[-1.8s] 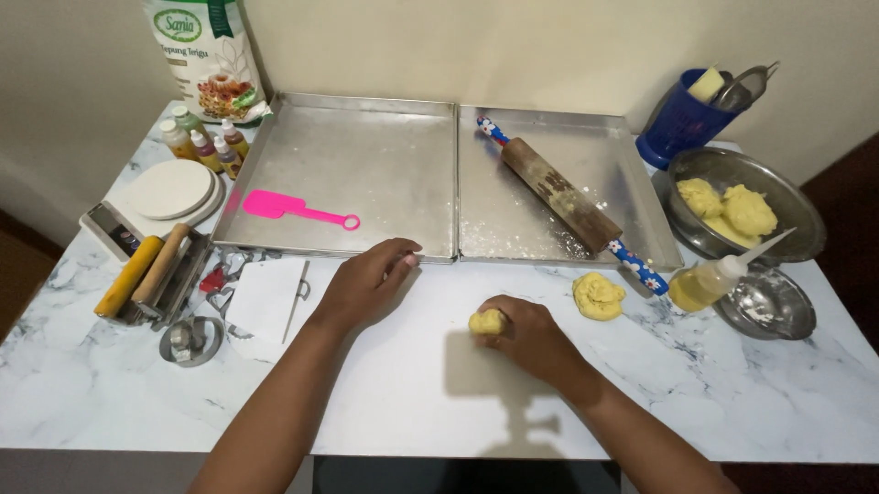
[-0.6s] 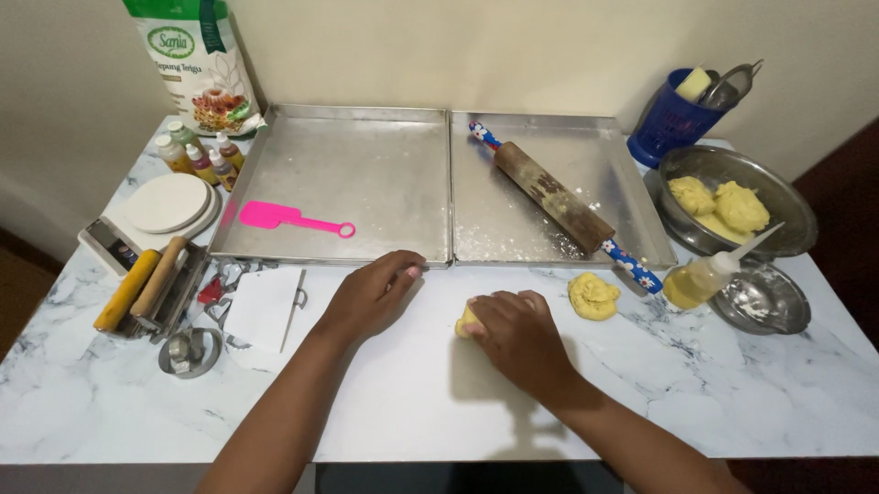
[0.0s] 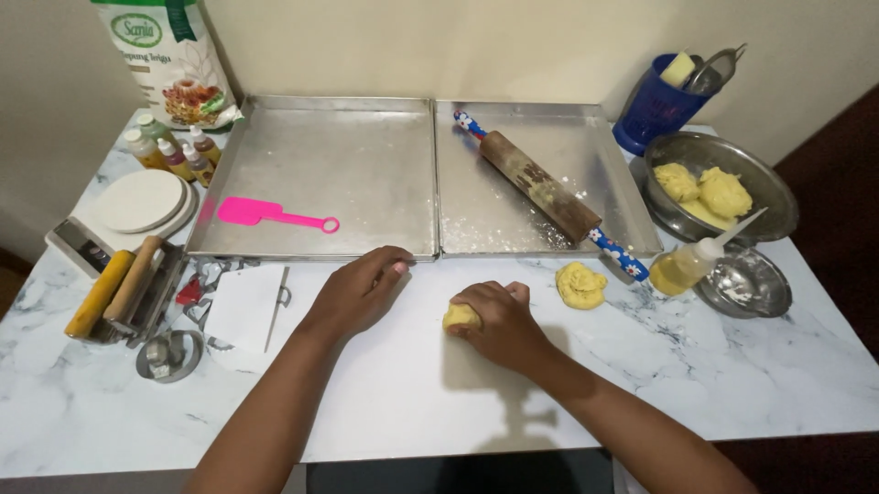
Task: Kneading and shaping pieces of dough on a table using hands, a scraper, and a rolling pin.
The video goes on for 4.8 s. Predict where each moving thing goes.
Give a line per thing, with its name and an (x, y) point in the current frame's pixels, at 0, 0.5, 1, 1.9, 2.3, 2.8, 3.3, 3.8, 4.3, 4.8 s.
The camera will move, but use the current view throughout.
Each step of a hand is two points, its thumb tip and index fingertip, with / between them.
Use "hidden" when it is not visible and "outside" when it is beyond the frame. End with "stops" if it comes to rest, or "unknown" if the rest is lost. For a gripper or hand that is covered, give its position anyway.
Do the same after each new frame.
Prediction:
wooden rolling pin with blue floral handles: (540, 187) (540, 187) (540, 187) (540, 187) (540, 187) (540, 187) (526, 196) (526, 198) (485, 150) (450, 174)
left hand: (405, 266)/(405, 261) (403, 266)/(405, 259) (425, 273)/(425, 266) (421, 270)/(419, 274) (424, 270)/(421, 271) (456, 227)/(458, 215) (464, 136)/(475, 120) (464, 136)/(471, 137) (385, 130)/(379, 121) (381, 245)/(379, 260)
right hand: (451, 333)/(456, 304) (520, 299)/(516, 276) (765, 292)/(761, 280) (725, 295)/(720, 287) (719, 299)/(711, 271) (709, 283)/(701, 277) (706, 279)/(705, 276) (716, 295)/(709, 292) (716, 297)/(708, 288) (730, 279)/(728, 270)

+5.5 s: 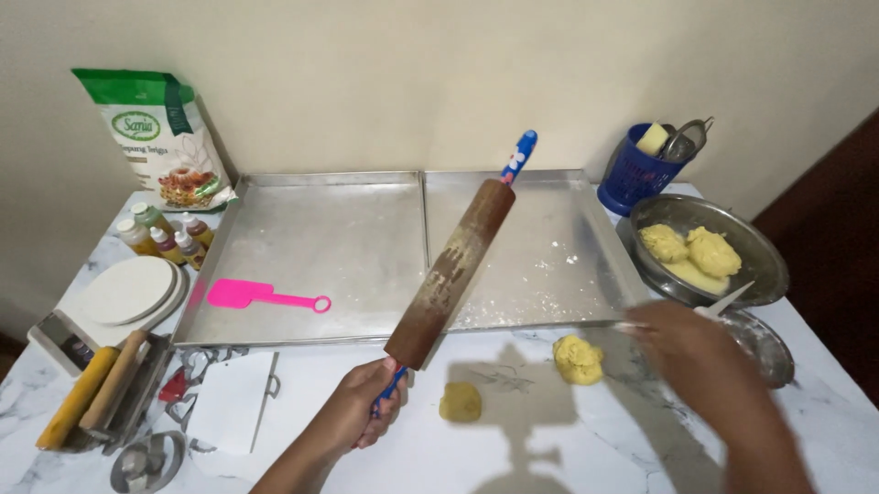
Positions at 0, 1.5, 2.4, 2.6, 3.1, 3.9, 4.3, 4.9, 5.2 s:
wooden rolling pin with blue floral handles: (452, 273) (508, 336) (482, 341) (489, 338) (501, 347) (506, 358) (468, 353) (441, 351) (434, 337)
left hand: (389, 356)/(399, 390) (416, 411)/(409, 423) (404, 418)/(406, 442) (408, 419)/(409, 448) (420, 427)/(417, 449) (419, 436)/(421, 468) (377, 419)/(371, 418) (339, 406)/(329, 386) (340, 402)/(329, 382)
right hand: (631, 340)/(625, 323) (497, 329)/(505, 322) (471, 386)/(456, 347) (477, 369)/(466, 334) (507, 349)/(516, 344) (473, 404)/(473, 375) (540, 318)/(538, 286) (623, 330)/(632, 310) (559, 378)/(585, 338)

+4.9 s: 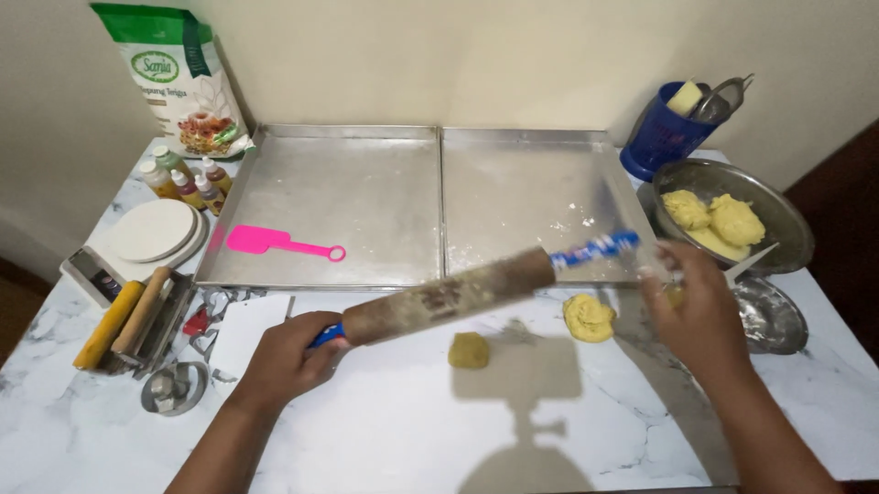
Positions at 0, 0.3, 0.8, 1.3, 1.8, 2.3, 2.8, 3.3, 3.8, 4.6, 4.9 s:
small yellow dough piece: (468, 351) (468, 351) (468, 351) (468, 351) (462, 347) (446, 330) (440, 356) stops
larger yellow dough lump: (588, 318) (582, 314) (598, 305) (618, 315) stops
wooden rolling pin with blue floral handles: (449, 296) (443, 284) (451, 293) (448, 296) (423, 260) (423, 251) (434, 273) (449, 315) (453, 328) stops
left hand: (349, 342)/(340, 325) (350, 339)/(340, 321) (358, 344)/(346, 328) (348, 344)/(337, 324) (332, 330)/(322, 313) (332, 329)/(324, 312) (336, 329)/(323, 310) (349, 332)/(341, 315) (346, 323)/(342, 326) (349, 325)/(352, 326) (346, 308)/(343, 305)
right hand: (631, 282)/(641, 263) (564, 327)/(592, 291) (587, 323)/(610, 277) (629, 310)/(632, 312) (462, 364)/(461, 334) (453, 344)/(448, 310) (518, 366)/(498, 337) (554, 244)/(554, 223) (548, 289)/(542, 266) (551, 308)/(537, 259) (544, 300)/(545, 254)

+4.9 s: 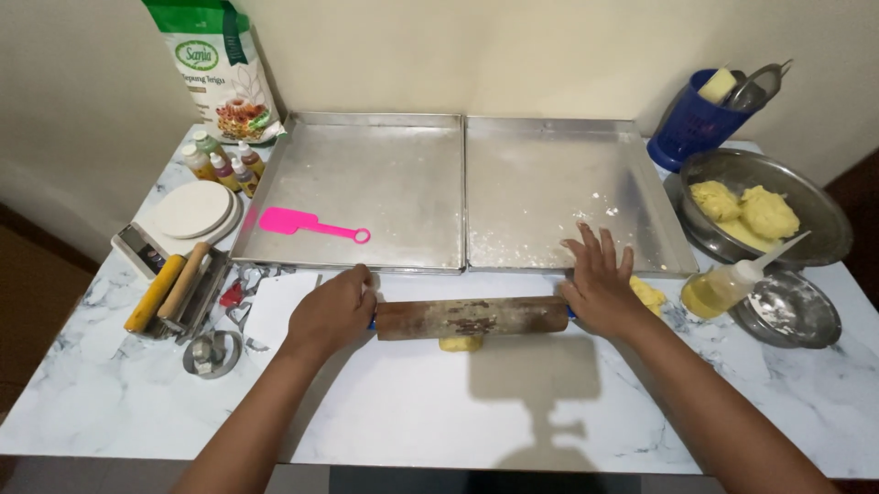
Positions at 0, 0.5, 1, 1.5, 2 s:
wooden rolling pin with blue floral handles: (471, 318) (473, 323) (473, 343) (472, 345) (468, 317)
left hand: (367, 290)/(365, 288) (373, 287)/(351, 252) (372, 310)/(341, 269) (371, 312)/(340, 272) (374, 275)/(341, 240)
right hand: (565, 290)/(567, 244) (569, 292)/(577, 239) (579, 314)/(593, 260) (569, 316)/(591, 264) (565, 278)/(583, 232)

